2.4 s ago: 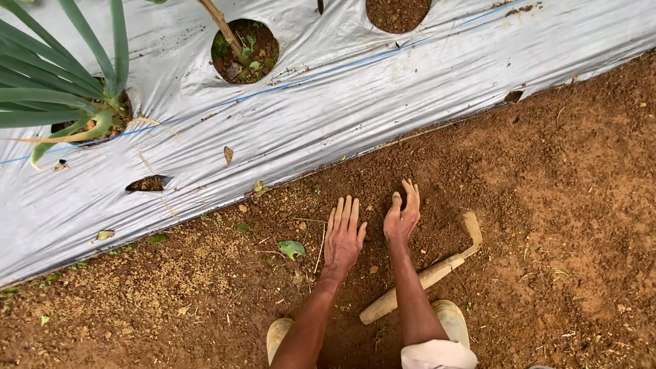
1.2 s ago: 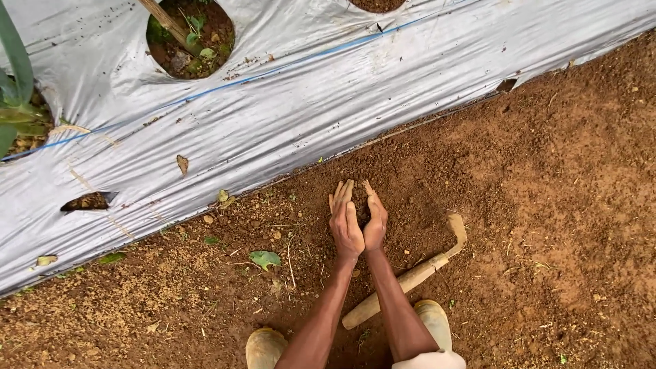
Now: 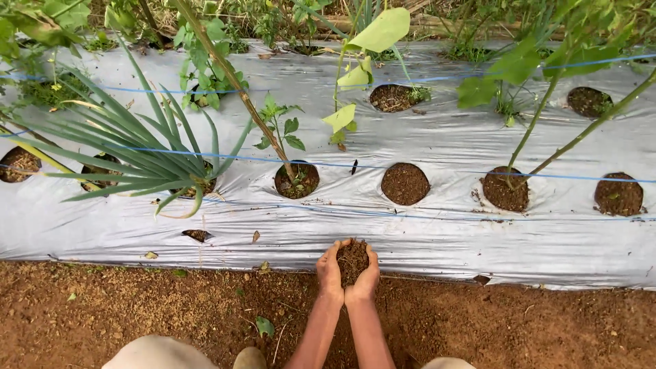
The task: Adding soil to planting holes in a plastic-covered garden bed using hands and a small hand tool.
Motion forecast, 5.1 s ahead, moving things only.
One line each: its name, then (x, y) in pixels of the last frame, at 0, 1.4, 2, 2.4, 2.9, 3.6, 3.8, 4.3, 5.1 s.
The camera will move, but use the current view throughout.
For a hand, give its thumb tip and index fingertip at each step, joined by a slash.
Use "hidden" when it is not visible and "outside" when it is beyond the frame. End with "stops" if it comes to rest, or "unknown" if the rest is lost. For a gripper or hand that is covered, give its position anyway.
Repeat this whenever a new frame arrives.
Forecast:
handful of brown soil: (352, 261) (300, 180) hidden hidden hidden hidden hidden hidden hidden
left hand: (340, 244)/(349, 242) (281, 150)/(296, 154) (296, 184)/(294, 175) (297, 186)/(290, 179) (297, 193)/(289, 180) (299, 193)/(296, 186) (290, 187)/(289, 177) (284, 182)/(289, 163) (285, 159)/(292, 158)
right hand: (363, 249)/(358, 248) (311, 158)/(308, 157) (301, 173)/(299, 167) (303, 182)/(301, 178) (299, 187)/(303, 174) (312, 185)/(311, 177) (312, 182)/(310, 176) (311, 182)/(305, 160) (303, 178)/(307, 169)

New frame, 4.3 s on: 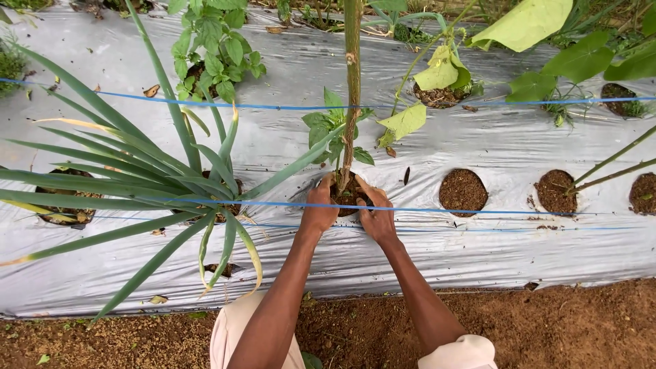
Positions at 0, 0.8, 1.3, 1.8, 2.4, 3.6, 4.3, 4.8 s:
left hand: (330, 203)/(334, 179) (337, 178)/(335, 171) (338, 178)/(331, 177) (342, 217)/(340, 206) (334, 211)/(330, 183) (364, 233)/(350, 209) (400, 280)/(386, 244) outside/(397, 352)
right hand: (363, 202)/(357, 176) (350, 196)/(351, 184) (351, 200)/(350, 186) (355, 196)/(351, 185) (352, 202)/(347, 197) (369, 193)/(362, 175) (490, 354)/(493, 344) outside

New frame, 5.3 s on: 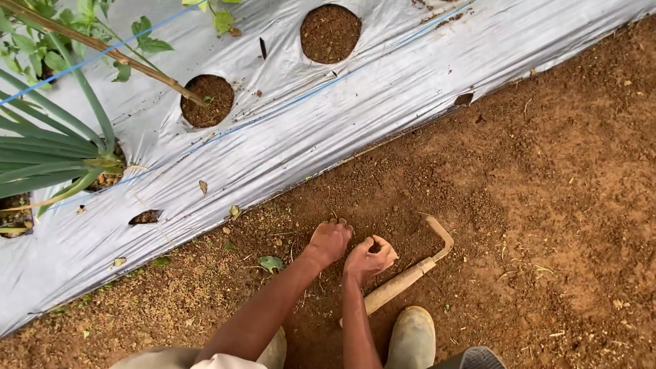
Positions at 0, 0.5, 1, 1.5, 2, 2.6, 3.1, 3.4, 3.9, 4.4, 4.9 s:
small hand hoe with wooden handle: (409, 277) (396, 278) (412, 273) (359, 246) (342, 235) (331, 255) (384, 305) (393, 348) (382, 291) (368, 270) (350, 267)
left hand: (342, 245)/(343, 239) (345, 237)/(349, 227) (319, 252)/(333, 237) (312, 246)/(324, 235) (283, 259)/(298, 243) (266, 250)/(280, 242) (308, 263)/(320, 250) (351, 299)/(373, 294) (337, 239)/(356, 236) (331, 225)/(331, 201) (324, 229)/(339, 221)
right hand: (370, 243)/(373, 240) (393, 275)/(410, 282) (423, 256)/(428, 263) (365, 241)/(370, 245) (350, 225)/(354, 229) (334, 244)/(341, 247) (390, 292)/(392, 296) (401, 334)/(400, 336) (390, 282)/(394, 284) (375, 260)/(377, 263) (352, 255)/(356, 259)

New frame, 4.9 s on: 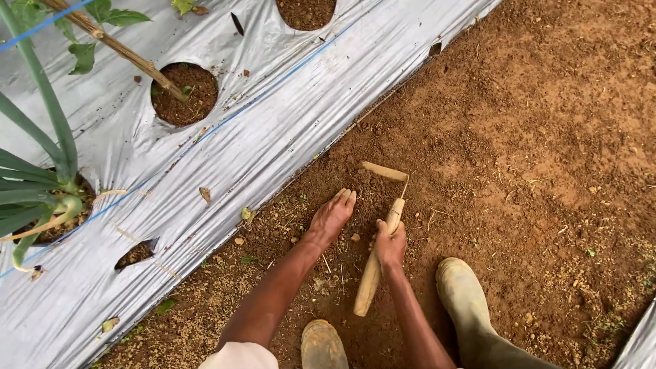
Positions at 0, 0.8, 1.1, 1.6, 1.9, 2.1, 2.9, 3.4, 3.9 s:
small hand hoe with wooden handle: (386, 233) (418, 221) (418, 221) (418, 221) (418, 221) (418, 221) (418, 221) (418, 221) hidden
handful of brown soil: hidden hidden hidden (366, 195) (367, 169) (371, 170) (305, 150) (252, 153) (207, 91)
left hand: (340, 210)/(353, 196) (363, 218)/(352, 188) (360, 206)/(347, 183) (354, 185)/(356, 173) (359, 150)/(363, 145) (357, 150)/(361, 144) (272, 143)/(276, 135) (209, 158)/(219, 149) (150, 118)/(169, 113)
right hand: (382, 223)/(384, 226) (382, 194)/(384, 182) (370, 184)/(369, 168) (367, 185)/(355, 180) (367, 159)/(356, 155) (373, 157)/(363, 153) (309, 129)/(304, 128) (256, 129)/(246, 133) (220, 54)/(210, 61)

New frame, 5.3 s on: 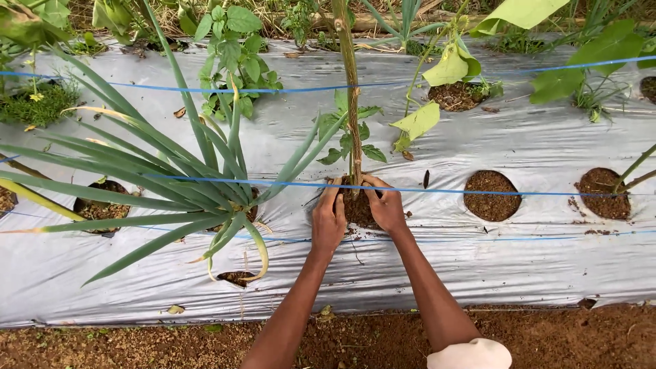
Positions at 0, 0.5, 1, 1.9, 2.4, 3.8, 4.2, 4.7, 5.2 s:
left hand: (339, 197)/(341, 177) (347, 198)/(347, 193) (334, 196)/(341, 186) (354, 182)/(356, 185) (352, 194)/(353, 190) (364, 236)/(358, 210) (345, 226)/(351, 217) (377, 236)/(372, 224) (355, 230)/(355, 225)
right hand: (364, 181)/(359, 172) (364, 185)/(362, 179) (379, 211)/(379, 204) (365, 182)/(357, 181) (364, 189)/(358, 189) (370, 211)/(374, 192) (372, 226)/(368, 218) (394, 217)/(393, 210) (383, 221)/(383, 212)

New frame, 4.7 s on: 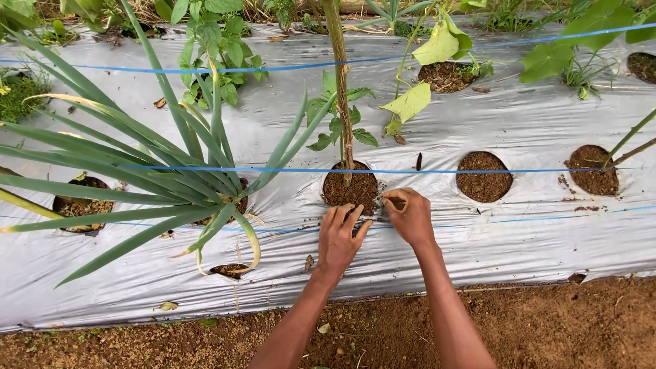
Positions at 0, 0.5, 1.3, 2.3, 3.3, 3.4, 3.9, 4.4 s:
left hand: (368, 223)/(362, 211) (346, 218)/(345, 214) (336, 204)/(339, 178) (336, 203)/(336, 174) (333, 198)/(332, 169) (339, 201)/(336, 172) (345, 215)/(334, 181) (360, 221)/(342, 189)
right hand: (384, 204)/(383, 197) (374, 208)/(373, 199) (364, 200)/(364, 184) (364, 197)/(361, 187) (349, 181)/(344, 172) (348, 183)/(346, 177) (357, 187)/(357, 168) (353, 196)/(358, 179)

